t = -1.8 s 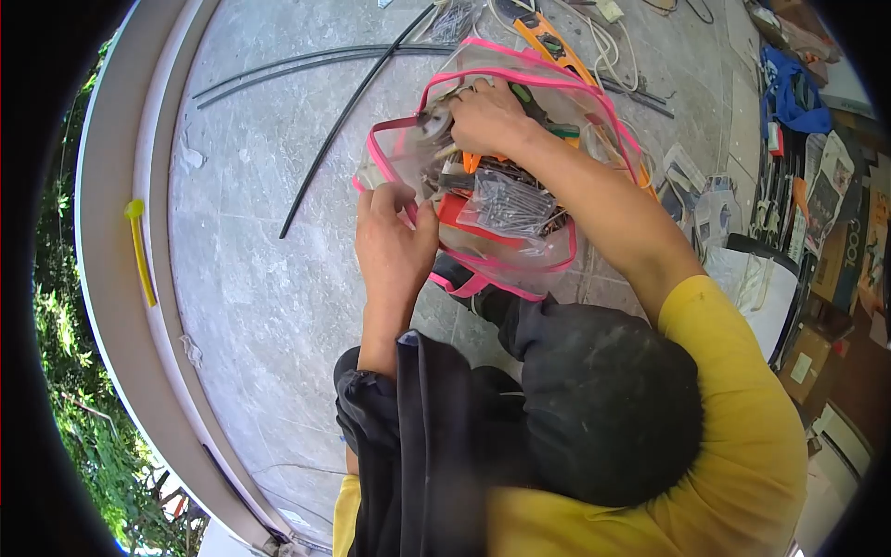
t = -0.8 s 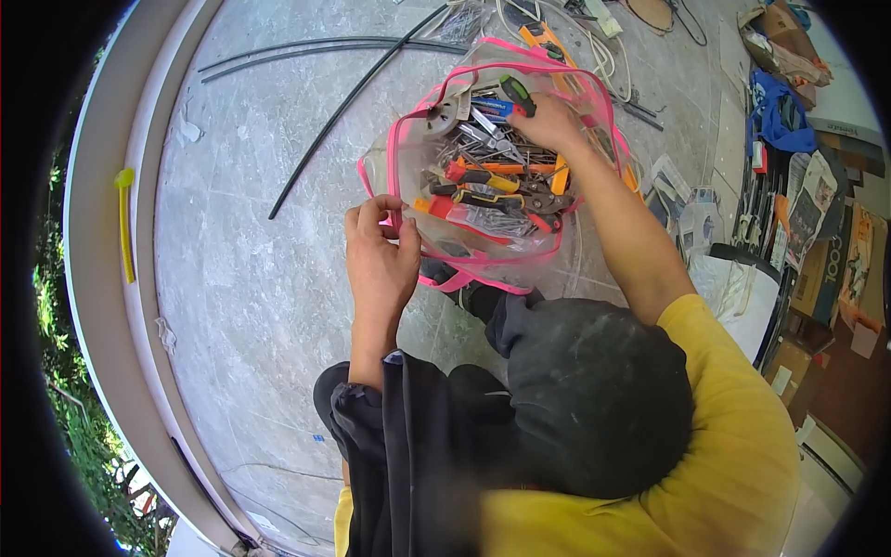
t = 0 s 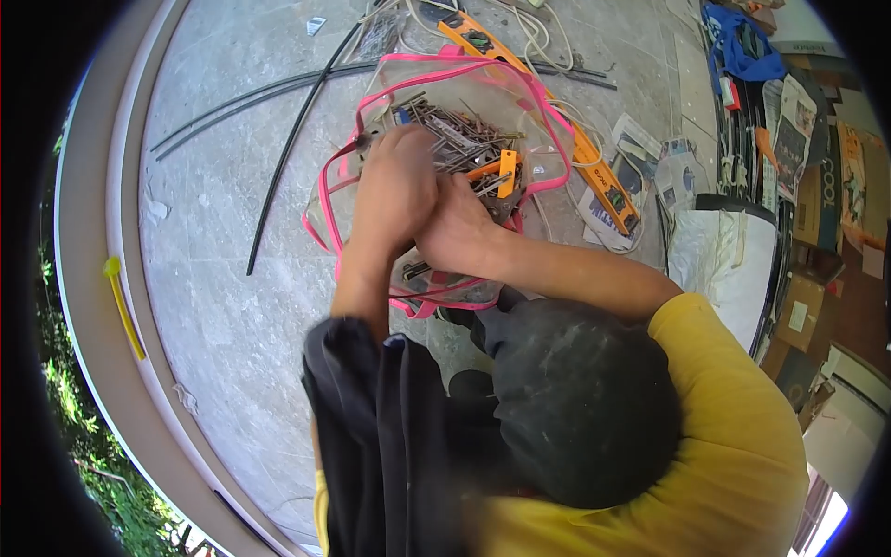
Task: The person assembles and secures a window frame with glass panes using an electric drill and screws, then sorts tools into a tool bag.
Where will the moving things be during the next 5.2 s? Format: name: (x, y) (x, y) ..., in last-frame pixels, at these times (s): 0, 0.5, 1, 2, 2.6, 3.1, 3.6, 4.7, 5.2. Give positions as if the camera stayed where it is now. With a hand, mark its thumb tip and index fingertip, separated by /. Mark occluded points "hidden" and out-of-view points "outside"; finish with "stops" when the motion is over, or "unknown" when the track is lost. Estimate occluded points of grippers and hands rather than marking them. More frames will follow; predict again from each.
clear tool bag with pink trim: (445, 174) (445, 174) (445, 174) (451, 185) (456, 186) (446, 189) (448, 185) (422, 216) (418, 200)
green-handled screwdriver: (493, 126) (493, 126) (493, 126) (493, 126) (451, 171) (406, 223) (381, 258) stops
orange utility knife: (507, 173) (509, 172) (510, 171) (506, 226) (495, 242) (508, 244) (467, 211) (432, 249) (432, 249)
orange mini hacksaw: (482, 171) hidden hidden (460, 221) (435, 236) (454, 228) (446, 205) stops
green and black screwdriver: (419, 160) (394, 194) (362, 244) stops
left hand: (423, 160)/(422, 137) (433, 169)/(421, 138) (393, 205)/(374, 190) (398, 255)/(403, 219) (431, 252)/(412, 204) (460, 278)/(436, 245) (416, 242)/(411, 242) (324, 301)/(305, 293) (377, 286)/(361, 301)
right hand: (421, 231)/(408, 209) (478, 138)/(485, 124) (459, 213)/(453, 201) (504, 245)/(509, 223) (468, 257)/(467, 240) (517, 228)/(495, 206) (480, 214)/(480, 185) (491, 126)/(473, 111) (458, 95)/(466, 78)

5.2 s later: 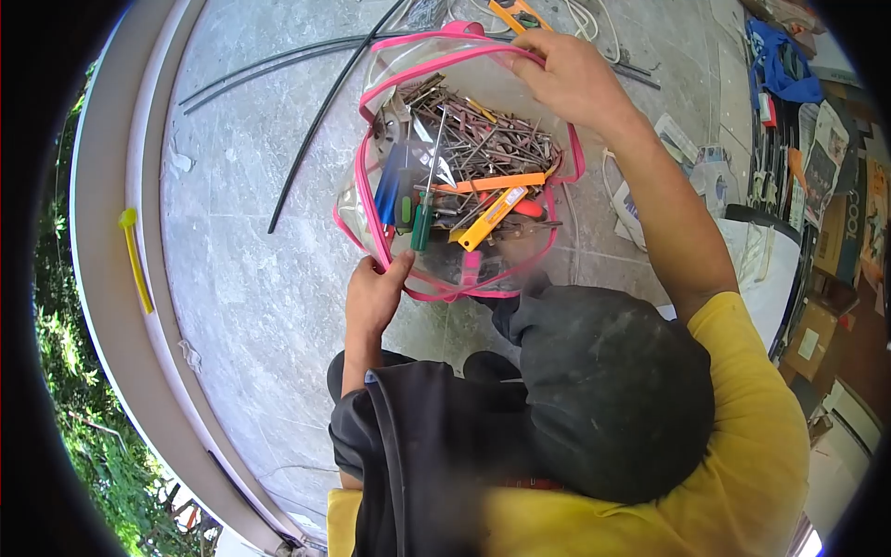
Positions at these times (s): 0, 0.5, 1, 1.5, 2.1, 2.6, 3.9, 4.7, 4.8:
clear tool bag with pink trim: (462, 167) (457, 165) (489, 147) (470, 150) (432, 161) (429, 160) (442, 181) (435, 189) (432, 191)
red Dormer box: hidden hidden hidden (392, 149) (392, 149) (392, 149) (492, 196) (521, 216) (521, 216)
green-handled screwdriver: (420, 227) (420, 227) (420, 227) (420, 227) (481, 213) (517, 206) hidden hidden hidden
left hand: (407, 252)/(387, 267) (405, 257)/(414, 257) (459, 119)/(453, 117) (372, 132)/(355, 111) (341, 197)/(324, 194) (334, 197)/(321, 196) (356, 202)/(349, 199) (329, 205)/(327, 200) (334, 204)/(332, 200)
right hand: (515, 67)/(523, 53) (553, 99)/(547, 81) (510, 215)/(501, 203) (541, 229)/(534, 214) (431, 103)/(461, 77) (519, 194)/(499, 183) (505, 182)/(479, 182) (465, 204)/(448, 176) (467, 203)/(450, 176)

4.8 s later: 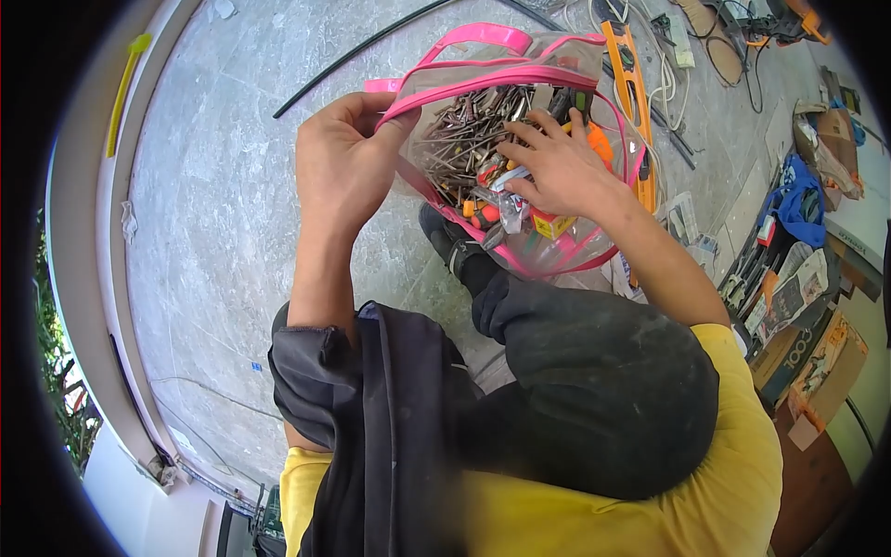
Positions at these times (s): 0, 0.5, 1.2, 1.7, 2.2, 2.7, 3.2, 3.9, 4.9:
clear tool bag with pink trim: (512, 153) (515, 152) (505, 160) (505, 157) (508, 161) (506, 155) (508, 162) stops
left hand: (406, 110)/(398, 106) (394, 107)/(388, 103) (398, 106)/(391, 98) (397, 105)/(388, 98) (397, 102)/(387, 98) (394, 106)/(385, 104) (415, 93)/(403, 95) (409, 102)/(397, 98) (419, 114)/(406, 106)
right hand: (511, 181)/(506, 148) (438, 177)/(432, 163) (492, 79)/(498, 78) (505, 82)/(502, 71) (512, 132)/(505, 107) (530, 124)/(510, 111) (542, 101)/(527, 85) (533, 133)/(513, 114) (535, 115)/(532, 109)

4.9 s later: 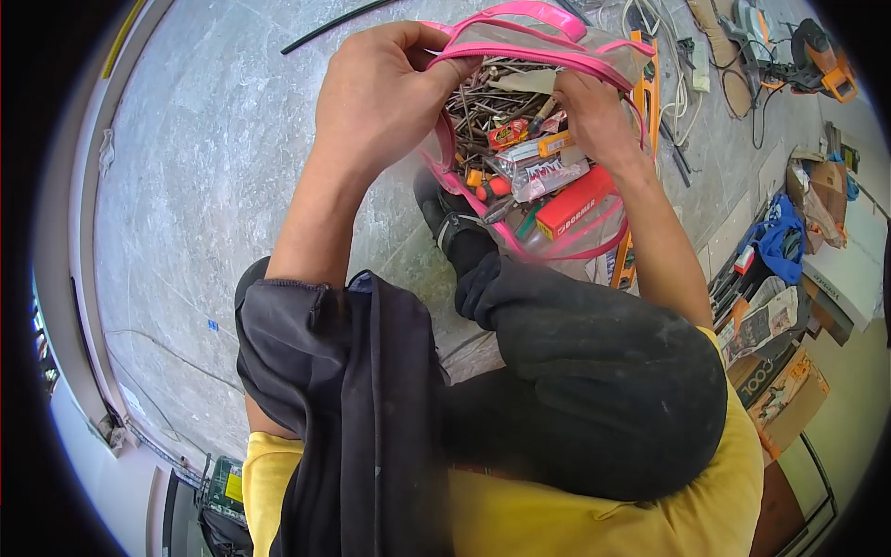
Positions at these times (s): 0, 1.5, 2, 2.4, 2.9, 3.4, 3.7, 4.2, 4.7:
clear tool bag with pink trim: (540, 136) (509, 154) (511, 154) (522, 138) (540, 128) (526, 124) (524, 125) (538, 122) (589, 104)
small whitish plastic pouch: (526, 82) (533, 152) (563, 98) (563, 98) (563, 98) (563, 98) (563, 98) (563, 98) hidden
left hand: (465, 59)/(448, 51) (472, 48)/(444, 51) (487, 53)/(448, 51) (438, 69)/(427, 48) (433, 64)/(422, 52) (418, 63)/(409, 51) (409, 73)/(410, 52) (414, 70)/(415, 53) (533, 223)/(492, 209)
right hand: (563, 98)/(561, 92) (557, 121)/(554, 111) (563, 58)/(563, 54) (572, 75)/(552, 60) (444, 141)/(443, 104) (463, 100)/(462, 63) (607, 179)/(625, 168) (592, 201)/(578, 217) (671, 119)/(672, 131)

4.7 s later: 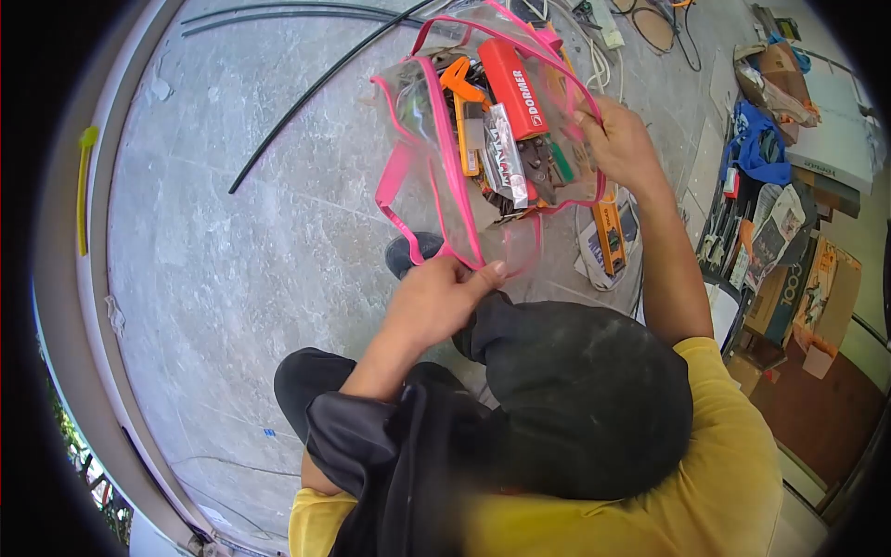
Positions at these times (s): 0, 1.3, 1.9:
clear tool bag with pink trim: (494, 139) (467, 170) (440, 206)
left hand: (487, 272)/(452, 270) (364, 194)/(329, 147) (324, 230)/(295, 207)
right hand: (578, 112)/(587, 120) (577, 88)/(565, 92) (536, 155)/(526, 162)

